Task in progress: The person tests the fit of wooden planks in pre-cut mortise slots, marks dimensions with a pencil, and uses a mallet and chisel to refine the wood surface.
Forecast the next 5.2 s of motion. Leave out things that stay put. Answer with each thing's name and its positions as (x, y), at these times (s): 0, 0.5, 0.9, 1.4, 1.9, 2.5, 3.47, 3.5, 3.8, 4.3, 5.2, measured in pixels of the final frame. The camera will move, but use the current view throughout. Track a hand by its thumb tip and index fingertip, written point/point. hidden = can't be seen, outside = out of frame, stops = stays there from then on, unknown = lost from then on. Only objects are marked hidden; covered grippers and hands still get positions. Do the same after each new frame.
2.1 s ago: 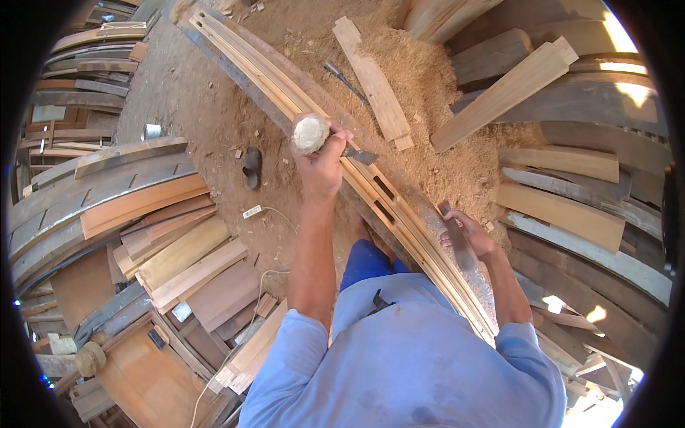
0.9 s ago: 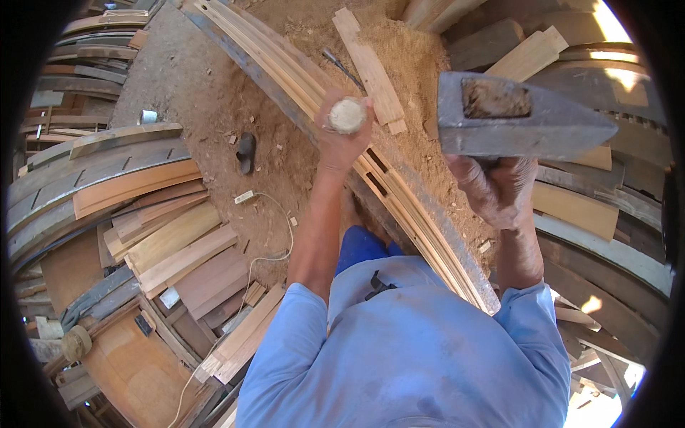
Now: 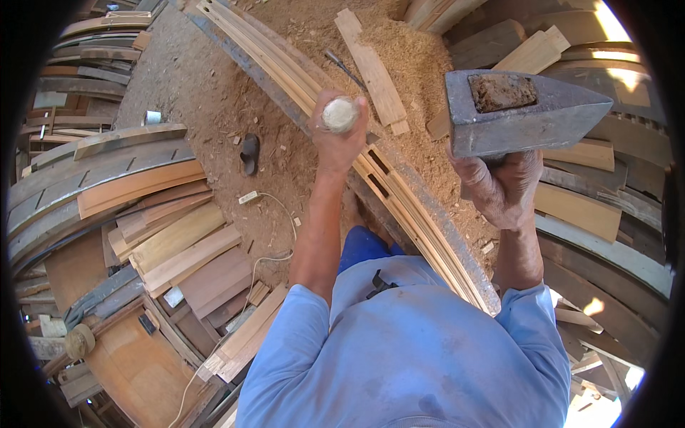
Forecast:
chisel with worn pale handle end: (340, 118) (347, 119) (353, 135) (349, 119) (350, 119) (349, 125) (348, 136) (348, 133) (348, 138) (341, 138) (344, 144)
steel hatchet with dark handle: (505, 131) (497, 127) (407, 105) (395, 76) (391, 73) (396, 84) (392, 96) (393, 92) (397, 98) (399, 104) (387, 113)
left hand: (360, 100)/(348, 104) (371, 104)/(355, 107) (377, 123)/(363, 106) (373, 107)/(360, 98) (373, 108)/(361, 101) (372, 112)/(360, 98) (371, 118)/(357, 108) (370, 118)/(357, 107) (370, 122)/(357, 108) (365, 122)/(352, 106) (366, 127)/(342, 115)
right hand: (456, 160)/(465, 120) (445, 154)/(450, 121) (414, 117)/(425, 112) (406, 91)/(398, 76) (404, 93)/(402, 77) (403, 105)/(415, 92) (398, 114)/(405, 97) (397, 114)/(405, 96) (400, 116)/(410, 100) (406, 123)/(420, 113) (397, 127)/(389, 106)

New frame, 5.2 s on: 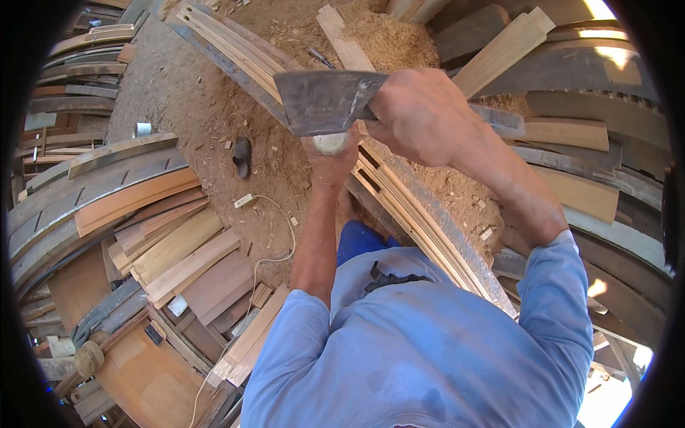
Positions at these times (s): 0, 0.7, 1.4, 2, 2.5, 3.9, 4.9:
chisel with worn pale handle end: (331, 142) (332, 133) (331, 140) (328, 134) (314, 118) (332, 142) (425, 195)
steel hatchet with dark handle: (369, 108) (366, 92) (365, 106) (369, 104) (390, 84) (389, 105) (446, 167)
left hand: (352, 123)/(327, 113) (356, 120)/(338, 109) (347, 128)/(329, 119) (349, 114)/(335, 107) (346, 99)/(327, 88) (359, 128)/(342, 114) (467, 214)/(463, 210)
right hand: (381, 122)/(371, 101) (377, 111)/(370, 92) (381, 122)/(376, 109) (381, 122)/(384, 106) (395, 110)/(400, 91) (391, 129)/(395, 112) (426, 170)/(425, 166)

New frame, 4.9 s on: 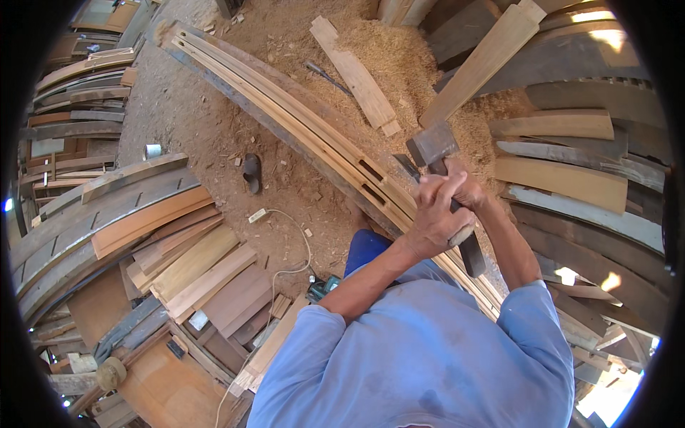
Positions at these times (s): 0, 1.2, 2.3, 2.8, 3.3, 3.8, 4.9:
chisel with worn pale handle end: (433, 199) (437, 171) stops
steel hatchet with dark handle: (443, 177) (465, 165) stops
wide wooden plank with tenon ends: (482, 62) (485, 64) (504, 88) (580, 156) (592, 216) (366, 350) (569, 235)
left hand: (469, 221)/(464, 218) (329, 140)/(290, 131) (332, 143)/(293, 133) (397, 161)/(399, 117) (394, 172)/(408, 138) (360, 150)/(321, 115) (378, 184)/(395, 163)
right hand: (425, 180)/(425, 175) (489, 57)/(506, 65) (490, 98)/(498, 97) (603, 161)/(600, 161) unknown

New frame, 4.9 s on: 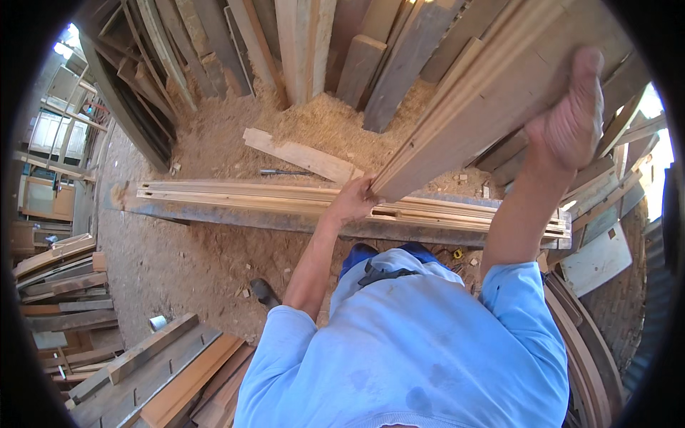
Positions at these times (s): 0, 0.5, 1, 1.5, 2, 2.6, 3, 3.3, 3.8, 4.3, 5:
wide wooden plank with tenon ends: (492, 91) (424, 76) (389, 72) (403, 75) (384, 72) (419, 75) (417, 78) (430, 77) (256, 106) (370, 193) (368, 234)
left hand: (384, 200)/(384, 179) (368, 192)/(367, 169) (363, 196)/(364, 176) (364, 198)/(365, 180) (362, 200)/(363, 180) (366, 206)/(369, 190) (339, 195)/(345, 177) (361, 210)/(363, 191) (326, 175)/(341, 145) (308, 193)/(324, 165) (309, 195)/(320, 198)
right hand: (597, 59)/(565, 27) outside outside outside outside (421, 94)/(439, 62) (432, 93)/(435, 68) (415, 111)/(437, 77) (433, 170)/(396, 124) (386, 223)/(382, 211) (393, 199)/(386, 201)

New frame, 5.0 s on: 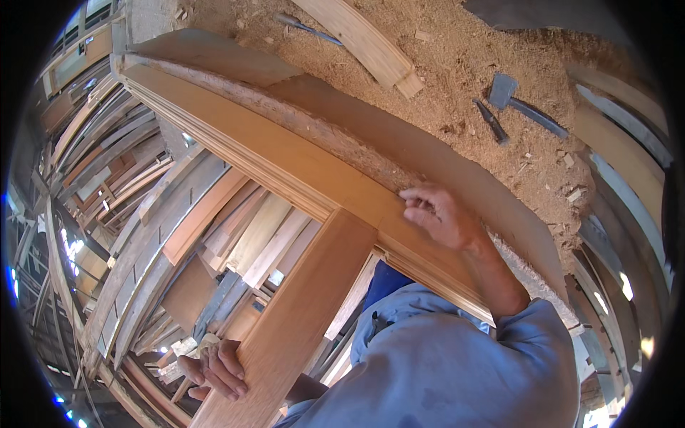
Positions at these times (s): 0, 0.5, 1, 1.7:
wide wooden plank with tenon ends: (291, 316) (293, 314) (294, 316) (271, 336)
left hand: (187, 389)/(197, 379) (191, 388)/(202, 380) (188, 390)/(203, 385) (184, 386)/(184, 365)
right hand: (407, 217)/(404, 201) (386, 251)/(390, 223) (379, 249)/(388, 220) (399, 223)/(407, 189)

